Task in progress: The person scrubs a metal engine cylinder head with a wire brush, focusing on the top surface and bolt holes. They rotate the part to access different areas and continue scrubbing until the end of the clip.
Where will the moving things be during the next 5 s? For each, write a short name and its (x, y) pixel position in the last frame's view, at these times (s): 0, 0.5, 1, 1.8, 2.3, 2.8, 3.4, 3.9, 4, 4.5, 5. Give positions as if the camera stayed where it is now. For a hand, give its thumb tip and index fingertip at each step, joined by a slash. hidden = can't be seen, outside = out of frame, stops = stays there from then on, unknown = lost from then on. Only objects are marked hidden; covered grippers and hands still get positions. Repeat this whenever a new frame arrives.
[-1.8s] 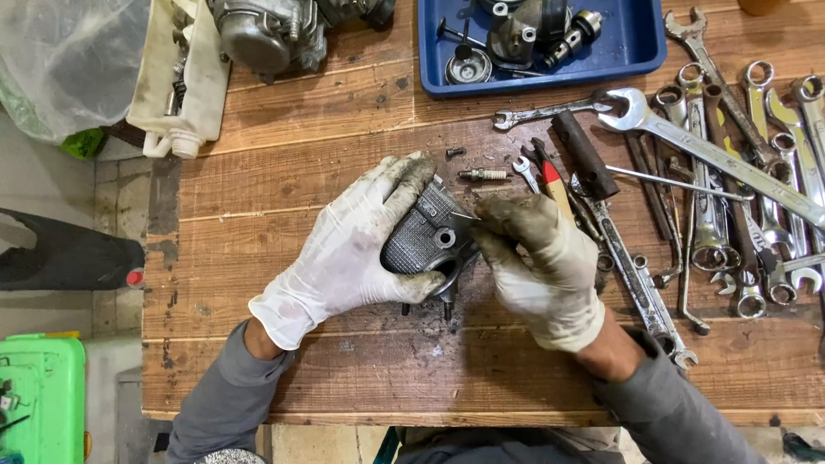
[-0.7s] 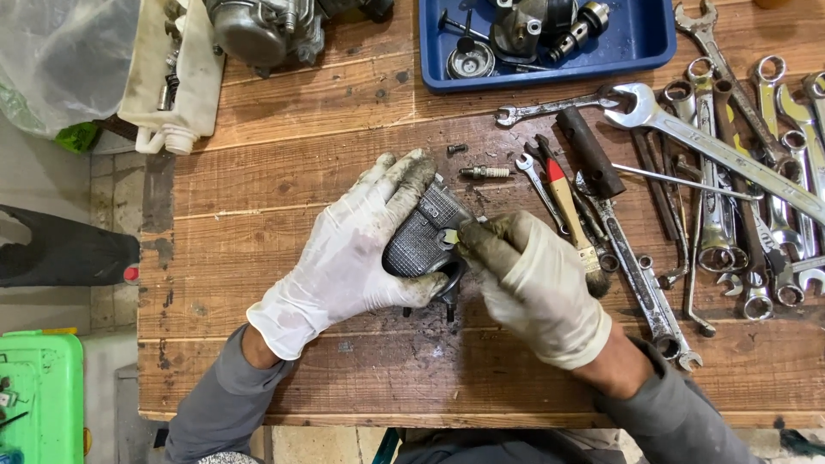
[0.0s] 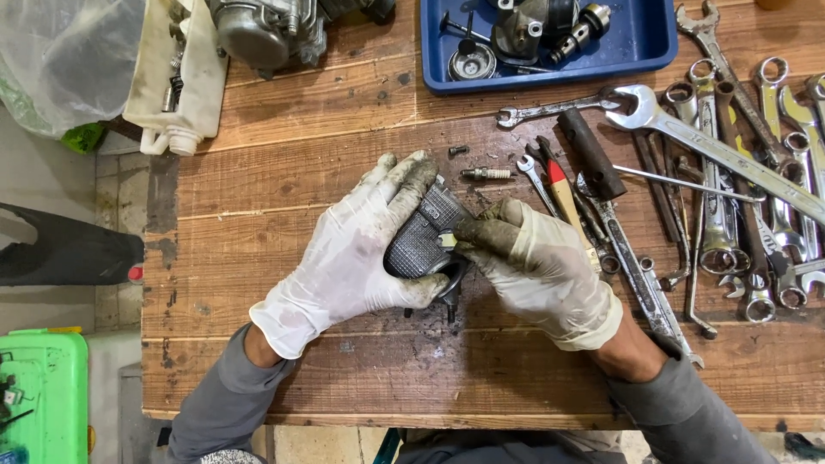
right hand: (469, 249)/(461, 221) (464, 252)/(458, 219) (468, 247)/(466, 230) (471, 257)/(472, 232) (475, 242)/(493, 256) (481, 250)/(457, 235) (464, 252)/(461, 232) (471, 246)/(482, 237) (472, 244)/(475, 229) (467, 242)/(470, 222) (470, 259)/(458, 233)

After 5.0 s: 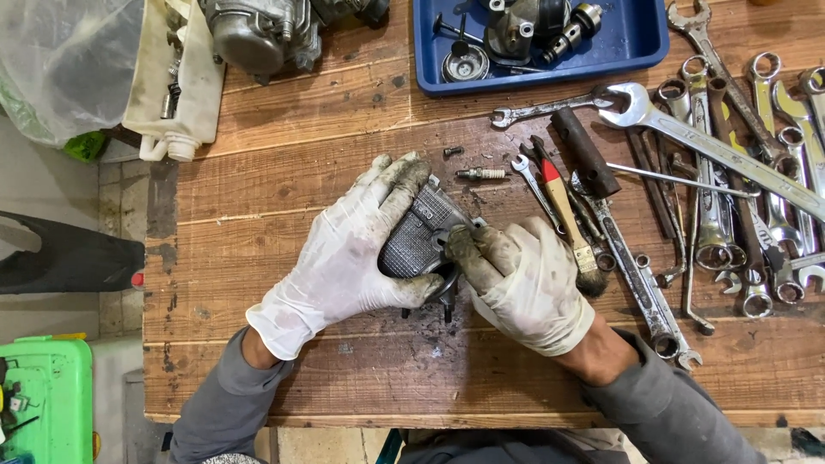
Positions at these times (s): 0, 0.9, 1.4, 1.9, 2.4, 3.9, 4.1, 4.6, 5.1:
small thin metal scraper blade: (445, 240) (444, 241) (448, 237) (459, 237) (462, 229) (448, 241) (464, 231) (473, 228) (483, 225)
left hand: (437, 283)/(418, 176) (439, 285)/(420, 176) (438, 282)/(421, 175) (438, 283)/(417, 175) (436, 283)/(417, 177) (437, 284)/(418, 173) (436, 287)/(419, 174) (449, 292)/(452, 233) (452, 295)/(462, 263)
right hand: (464, 259)/(452, 233) (473, 255)/(452, 236) (481, 260)/(449, 233) (496, 268)/(472, 231) (466, 245)/(476, 224) (488, 250)/(454, 237) (476, 246)/(475, 255) (502, 222)/(516, 228) (489, 230)/(502, 242)

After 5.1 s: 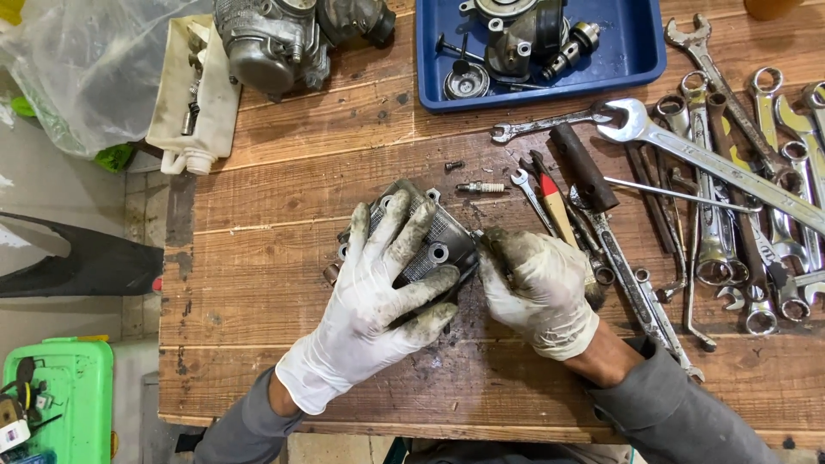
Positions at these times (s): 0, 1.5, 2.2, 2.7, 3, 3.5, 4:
small thin metal scraper blade: (480, 238) (462, 229) (460, 235) (447, 250) (442, 249) (461, 249) (452, 250)
left hand: (448, 307)/(458, 276) (435, 246)/(437, 177) (419, 242)/(435, 179) stops
right hand: (486, 244)/(498, 255) (476, 253)/(475, 231) (475, 258)/(483, 239) (483, 267)/(450, 254) (472, 267)/(447, 246) (491, 242)/(490, 236) (474, 239)/(469, 241)

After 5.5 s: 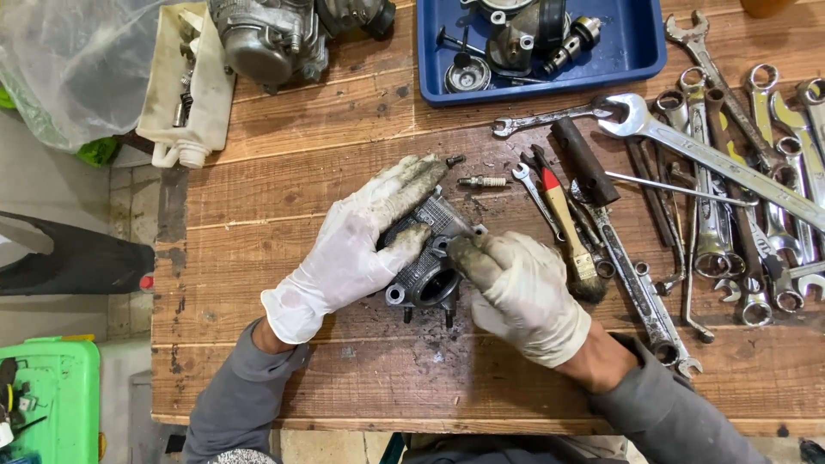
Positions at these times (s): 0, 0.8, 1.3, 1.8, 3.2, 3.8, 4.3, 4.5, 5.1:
gray metal engine cylinder head: (421, 249) (432, 260) (422, 253) (403, 263) (417, 258) (411, 263) (413, 265) (413, 265) (408, 260)
small thin metal scraper blade: (446, 247) (505, 202) (499, 208) (502, 243) hidden hidden hidden hidden hidden
left hand: (419, 230)/(439, 171) (456, 321)/(387, 186) (440, 292)/(383, 200) (360, 244)/(379, 217) (397, 329)/(353, 227) (387, 331)/(365, 216) (393, 332)/(361, 220) (393, 333)/(360, 220) (428, 328)/(334, 244)
right hand: (477, 256)/(461, 244) (506, 207)/(514, 202) (509, 219)/(500, 202) (506, 256)/(521, 240) (517, 222)/(520, 206) (507, 222)/(509, 211) (507, 226)/(514, 208) (508, 221)/(514, 214) (517, 236)/(521, 219)

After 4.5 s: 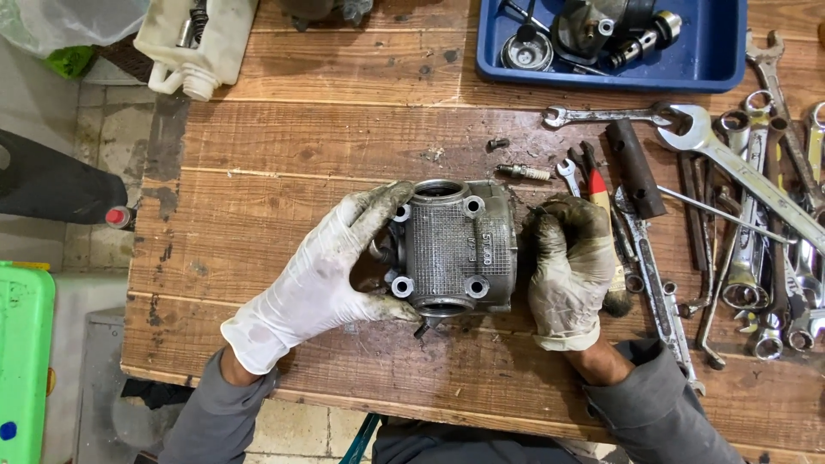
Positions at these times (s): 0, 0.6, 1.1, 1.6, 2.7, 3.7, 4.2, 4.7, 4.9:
small thin metal scraper blade: hidden hidden (504, 252) (489, 249) (492, 253) (494, 249) (486, 246) (489, 253) (507, 260)
left hand: (414, 319)/(398, 192) (452, 318)/(368, 214) (475, 300)/(400, 214) (463, 292)/(405, 214) (465, 289)/(399, 216) (471, 290)/(405, 220) (467, 286)/(404, 217) (468, 286)/(403, 217) (474, 287)/(403, 218)
right hand: (547, 217)/(555, 211) (562, 236)/(571, 219) (521, 263)/(533, 248) (544, 263)/(498, 236) (530, 276)/(510, 274) (509, 249)/(512, 245) (530, 251)/(502, 245) (526, 261)/(499, 247) (515, 268)/(517, 249)

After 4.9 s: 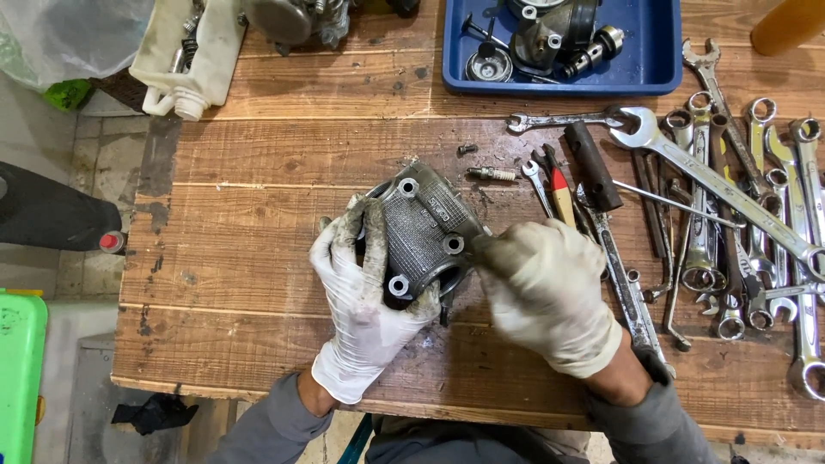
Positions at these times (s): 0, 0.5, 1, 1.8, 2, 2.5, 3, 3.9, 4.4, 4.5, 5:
small thin metal scraper blade: (473, 247) (471, 236) (458, 239) (457, 242) (454, 240) (455, 242) (499, 237) (468, 243) (461, 239) (465, 233) (458, 235)
right hand: (481, 255)/(481, 237) (483, 242)/(493, 230) (475, 248)/(475, 248) (486, 251)/(473, 236) (459, 259)/(462, 232) (461, 258)/(465, 234) (528, 235)/(538, 216) (476, 250)/(480, 233) (468, 244)/(479, 241) (470, 243)/(481, 241) (464, 248)/(470, 235)

